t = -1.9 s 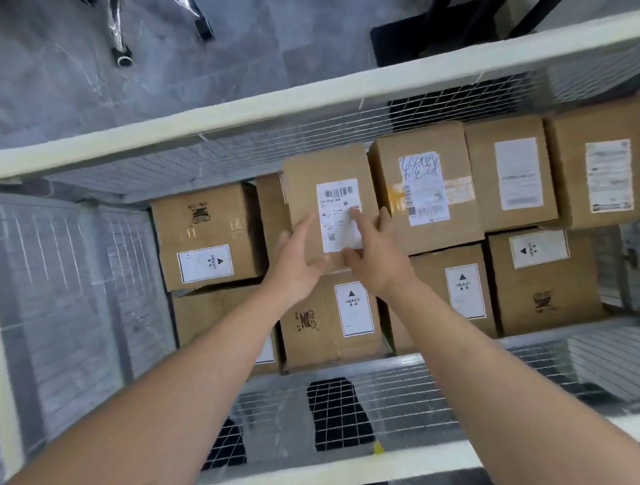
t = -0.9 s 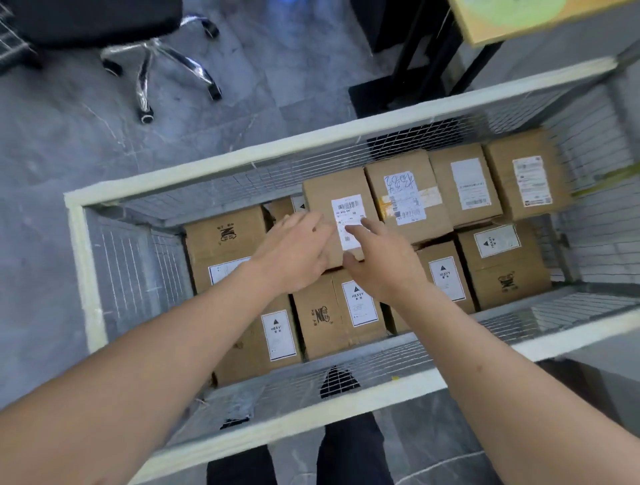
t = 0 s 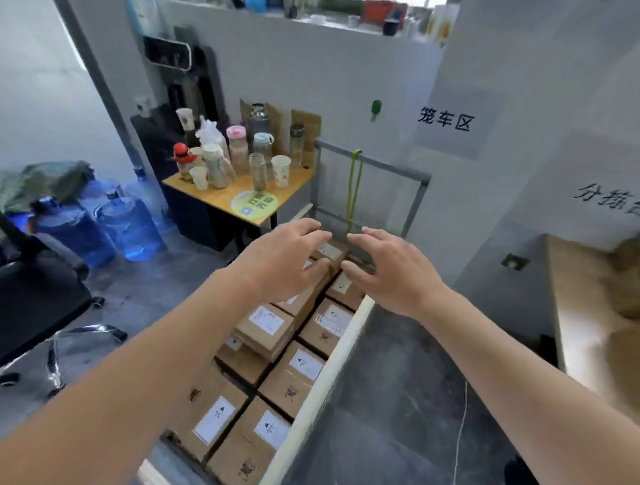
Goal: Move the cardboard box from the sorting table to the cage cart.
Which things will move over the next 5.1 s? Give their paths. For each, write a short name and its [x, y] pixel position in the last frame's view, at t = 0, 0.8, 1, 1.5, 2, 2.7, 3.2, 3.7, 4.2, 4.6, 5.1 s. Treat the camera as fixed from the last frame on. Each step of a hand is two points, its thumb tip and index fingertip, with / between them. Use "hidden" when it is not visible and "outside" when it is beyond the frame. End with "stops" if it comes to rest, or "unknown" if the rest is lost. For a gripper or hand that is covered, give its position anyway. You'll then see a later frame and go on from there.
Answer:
left hand: [330, 257]/[331, 228] outside outside unknown
right hand: [343, 260]/[347, 231] outside outside unknown

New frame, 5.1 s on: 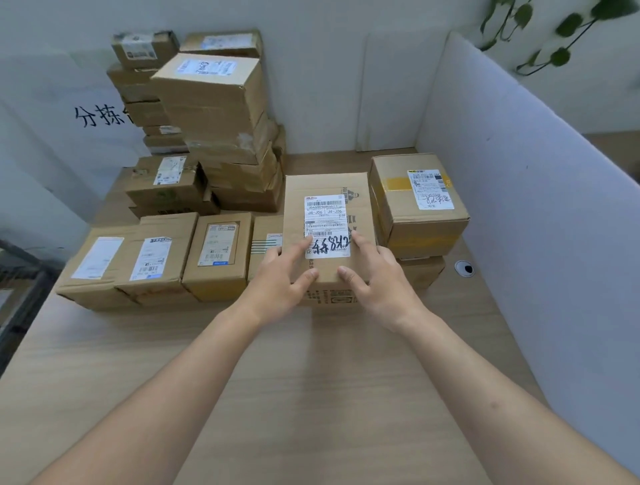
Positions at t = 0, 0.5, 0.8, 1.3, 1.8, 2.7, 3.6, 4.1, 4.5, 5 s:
printed cardboard box with black handwriting on label: [328, 236] [294, 249] [239, 273] [115, 352] outside outside outside outside outside outside
left hand: [315, 267]/[309, 231] [242, 346]/[231, 263] [135, 453]/[113, 311] outside outside outside outside outside outside outside
right hand: [343, 265]/[355, 229] [284, 336]/[312, 266] [190, 409]/[226, 311] outside/[53, 433] outside outside outside outside outside outside

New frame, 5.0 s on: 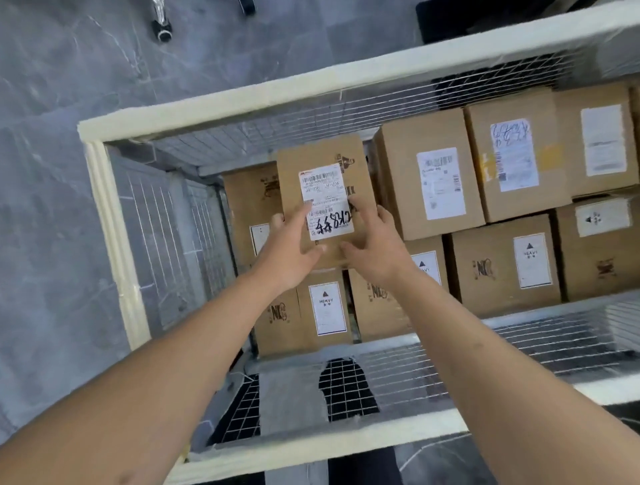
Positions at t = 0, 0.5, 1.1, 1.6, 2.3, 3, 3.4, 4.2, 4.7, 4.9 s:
printed cardboard box with black handwriting on label: [328, 200] [346, 190] [345, 191] [345, 191] [345, 191] hidden hidden hidden hidden hidden
left hand: [324, 243]/[309, 198] [333, 239]/[332, 194] [320, 241]/[333, 203] [292, 298]/[303, 248] unknown
right hand: [350, 244]/[350, 197] [352, 234]/[356, 200] [358, 234]/[355, 205] [346, 307]/[366, 244] unknown

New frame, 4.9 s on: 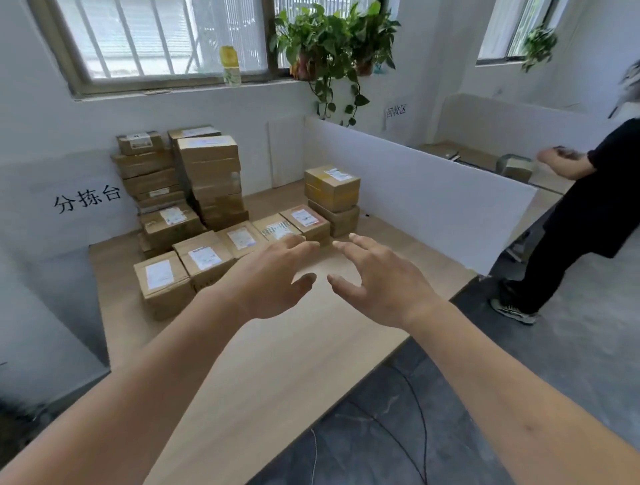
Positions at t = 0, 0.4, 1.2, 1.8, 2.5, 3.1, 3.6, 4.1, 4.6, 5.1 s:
cardboard box with yellow tape stripe: [332, 187] [332, 187] [332, 187] [332, 187] [332, 187] [344, 185] [369, 179] [378, 192] [341, 234] [265, 315]
left hand: [317, 275]/[322, 243] [353, 216]/[356, 196] [407, 182]/[399, 171] [375, 180]/[365, 174] [342, 184]/[332, 180] [353, 181]/[344, 172] [393, 176]/[378, 164] [416, 190]/[397, 176] [390, 234]/[363, 220] [327, 319]/[282, 311]
right hand: [329, 271]/[334, 234] [369, 214]/[370, 194] [422, 178]/[413, 167] [387, 175]/[379, 168] [348, 178]/[346, 174] [361, 178]/[358, 169] [398, 171]/[390, 158] [417, 182]/[402, 166] [389, 220]/[369, 199] [324, 291]/[293, 264]

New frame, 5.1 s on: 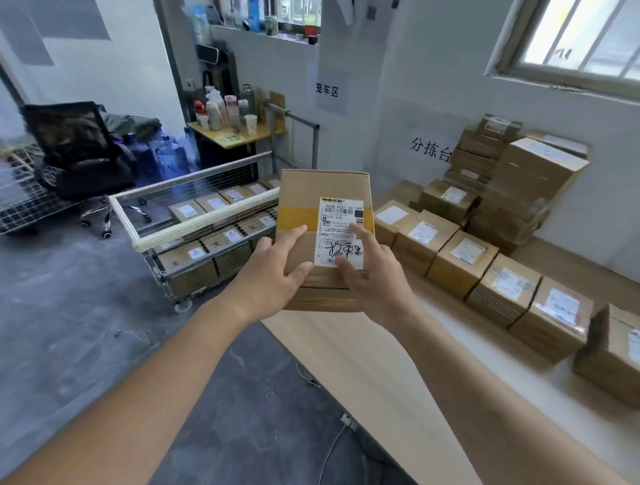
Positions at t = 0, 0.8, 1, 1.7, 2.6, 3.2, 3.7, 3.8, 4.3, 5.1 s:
cardboard box with yellow tape stripe: [324, 238] [220, 187] [186, 178] [139, 168] [138, 168] [141, 190] [154, 217] [157, 219] [162, 227] [169, 233]
left hand: [311, 259]/[303, 220] [213, 195]/[200, 175] [178, 185]/[167, 167] [127, 169]/[122, 158] [132, 164]/[125, 160] [132, 183]/[130, 183] [149, 212]/[145, 210] [151, 217]/[146, 212] [157, 228]/[151, 219] [142, 197]/[145, 199]
right hand: [342, 253]/[355, 219] [232, 188]/[235, 167] [196, 178]/[200, 159] [142, 164]/[148, 151] [141, 161]/[145, 154] [143, 178]/[147, 176] [161, 205]/[160, 204] [164, 210]/[162, 208] [169, 223]/[167, 220] [150, 197]/[153, 198]

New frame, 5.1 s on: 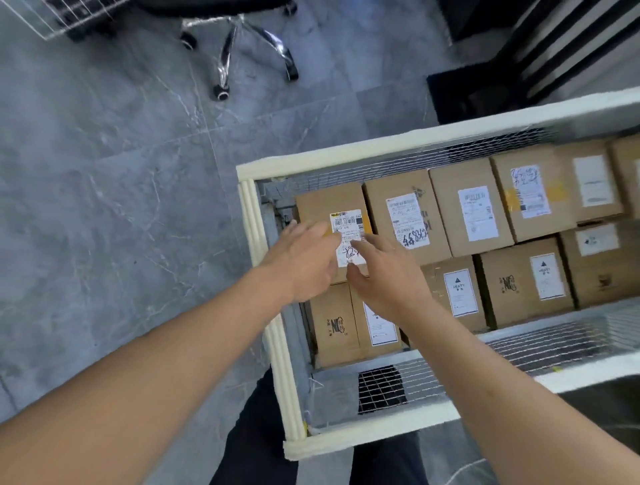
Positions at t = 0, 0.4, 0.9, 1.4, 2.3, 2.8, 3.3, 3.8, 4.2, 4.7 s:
left hand: [332, 259]/[334, 240] [384, 285]/[385, 239] unknown
right hand: [352, 263]/[355, 239] [423, 292]/[443, 249] unknown

